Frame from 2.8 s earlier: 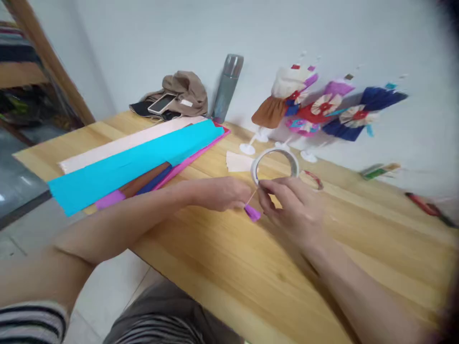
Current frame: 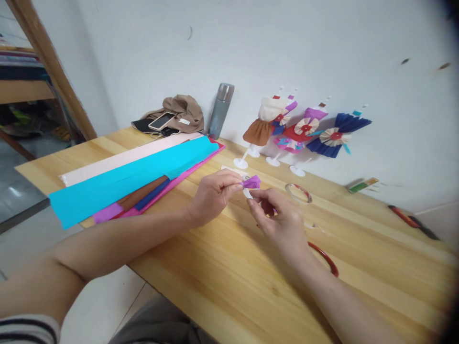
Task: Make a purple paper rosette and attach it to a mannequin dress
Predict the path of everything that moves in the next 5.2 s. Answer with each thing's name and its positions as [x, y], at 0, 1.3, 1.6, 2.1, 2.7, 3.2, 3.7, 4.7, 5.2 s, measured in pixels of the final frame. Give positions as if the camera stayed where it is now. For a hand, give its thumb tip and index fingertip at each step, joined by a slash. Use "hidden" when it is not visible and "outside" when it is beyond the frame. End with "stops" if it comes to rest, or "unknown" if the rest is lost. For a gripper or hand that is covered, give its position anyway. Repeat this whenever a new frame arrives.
white tape roll: [247, 193] [241, 201] [244, 204] [242, 194] [238, 197] [240, 195] [236, 194] [239, 200] [241, 204]
pleated purple paper piece: [250, 183] [250, 193] [249, 188] [240, 180] [242, 181] [238, 178] [239, 178] [253, 208] [247, 192]
left hand: [244, 184]/[244, 192] [240, 185]/[248, 188] [237, 182]/[242, 185] [236, 182]/[231, 195] [235, 181]/[233, 190] [231, 177]/[229, 185] [231, 178]/[234, 183] [242, 201]/[250, 201] [237, 190]/[238, 194]
right hand: [251, 199]/[248, 199] [243, 203]/[246, 211] [245, 201]/[244, 209] [244, 200]/[244, 208] [244, 200]/[246, 211] [249, 201]/[247, 208] [239, 210]/[237, 207] [263, 193]/[259, 193] [253, 197]/[247, 198]

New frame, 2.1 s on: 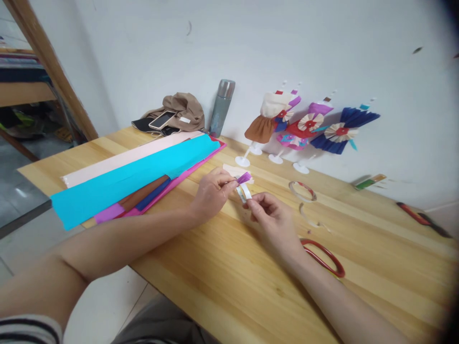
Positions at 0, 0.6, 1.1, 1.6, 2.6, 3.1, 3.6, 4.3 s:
white tape roll: [244, 193] [240, 196] [242, 194] [238, 193] [241, 200] [244, 204] stops
pleated purple paper piece: [242, 179] [244, 180] [240, 176] [241, 177] [255, 207] [249, 191] [253, 199] [254, 202]
left hand: [237, 181]/[233, 194] [236, 180]/[235, 189] [233, 176]/[231, 184] [233, 176]/[236, 182] [245, 200]/[253, 200] [239, 189]/[240, 193] [243, 196]/[244, 197] [247, 199]/[249, 200]
right hand: [247, 199]/[247, 207] [247, 199]/[248, 210] [251, 200]/[250, 207] [241, 209]/[239, 206] [266, 192]/[261, 192] [255, 195]/[250, 197] [248, 205]/[247, 191] [254, 202]/[251, 204]

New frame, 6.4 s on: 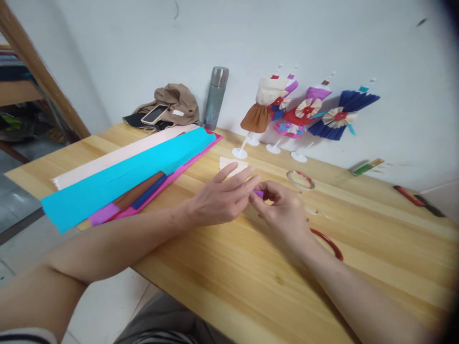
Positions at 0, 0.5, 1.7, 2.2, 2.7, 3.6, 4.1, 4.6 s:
pleated purple paper piece: [257, 193] [249, 194] [245, 192] [254, 182] [251, 184] [243, 184] [240, 189] [237, 188]
scissors with red and yellow handles: [313, 243] [313, 243] [313, 243] [313, 243] [313, 243] [313, 243] [325, 248] [284, 231]
left hand: [244, 196]/[251, 195] [240, 182]/[240, 190] [238, 193]/[242, 194] [251, 187]/[251, 186] [243, 190]/[239, 193] [237, 185]/[233, 194] [239, 190]/[232, 196] [234, 190]/[230, 198]
right hand: [250, 192]/[251, 197] [247, 193]/[247, 198] [245, 195]/[246, 195] [253, 185]/[255, 187] [249, 186]/[251, 187] [288, 208]/[299, 213] [311, 245]/[303, 235] [273, 233]/[269, 224]

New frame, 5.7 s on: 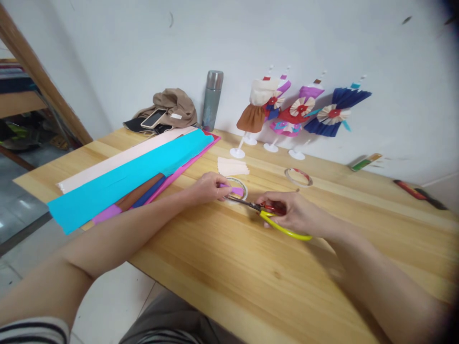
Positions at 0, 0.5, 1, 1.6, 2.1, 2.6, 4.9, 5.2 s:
scissors with red and yellow handles: [270, 213] [272, 214] [272, 215] [274, 213] [275, 214] [272, 215] [240, 245] [240, 245]
right hand: [261, 222]/[258, 213] [260, 223]/[256, 213] [259, 221]/[260, 214] [262, 221]/[264, 214] [260, 221]/[261, 216] [257, 222]/[258, 216] [246, 214]/[237, 217] [236, 205]/[232, 205]

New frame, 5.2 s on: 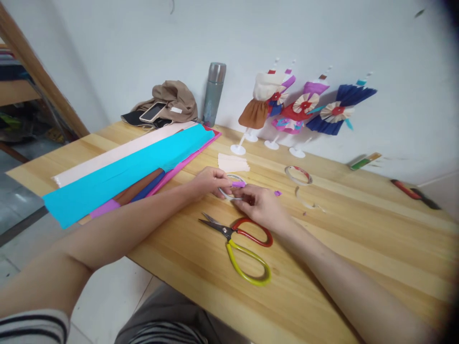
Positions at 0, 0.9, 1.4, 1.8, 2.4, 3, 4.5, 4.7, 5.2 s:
pleated purple paper piece: [237, 184] [232, 174] [235, 177] [234, 176] [233, 179] [227, 168] [309, 131] [307, 127] [299, 134]
left hand: [238, 184]/[232, 188] [231, 173]/[231, 178] [234, 177]/[231, 182] [232, 176]/[232, 181] [233, 178]/[230, 182] [227, 168]/[230, 170] [326, 123]/[302, 138] [310, 125]/[296, 138] [298, 132]/[286, 141]
right hand: [235, 201]/[231, 201] [236, 202]/[238, 202] [232, 198]/[239, 200] [228, 193]/[235, 198] [237, 192]/[242, 192] [256, 184]/[244, 187] [317, 115]/[323, 126] [324, 123]/[319, 123] [312, 131]/[300, 136]

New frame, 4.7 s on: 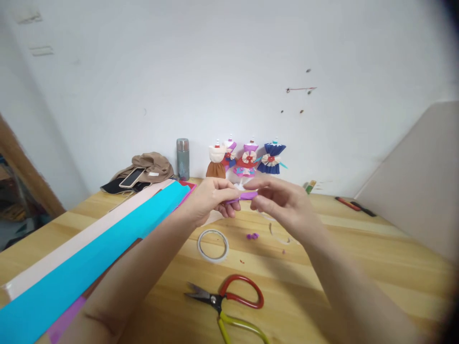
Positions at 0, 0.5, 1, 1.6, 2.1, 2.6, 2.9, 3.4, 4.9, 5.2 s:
pleated purple paper piece: [242, 197] [241, 200] [247, 203] [246, 200] [247, 196] [242, 211] [242, 210] [240, 205] [238, 182] [238, 190]
left hand: [244, 195]/[240, 203] [241, 197]/[235, 205] [244, 204]/[245, 211] [248, 198]/[245, 205] [251, 185]/[245, 195] [254, 212]/[242, 219] [256, 216]/[244, 216] [249, 211]/[245, 211] [244, 201]/[242, 181] [240, 201]/[244, 193]
right hand: [248, 197]/[247, 194] [247, 198]/[241, 202] [242, 204]/[248, 204] [244, 201]/[248, 200] [249, 196]/[254, 198] [249, 203]/[242, 199] [247, 200]/[242, 196] [244, 196]/[247, 202] [245, 190]/[252, 197] [249, 191]/[248, 184]

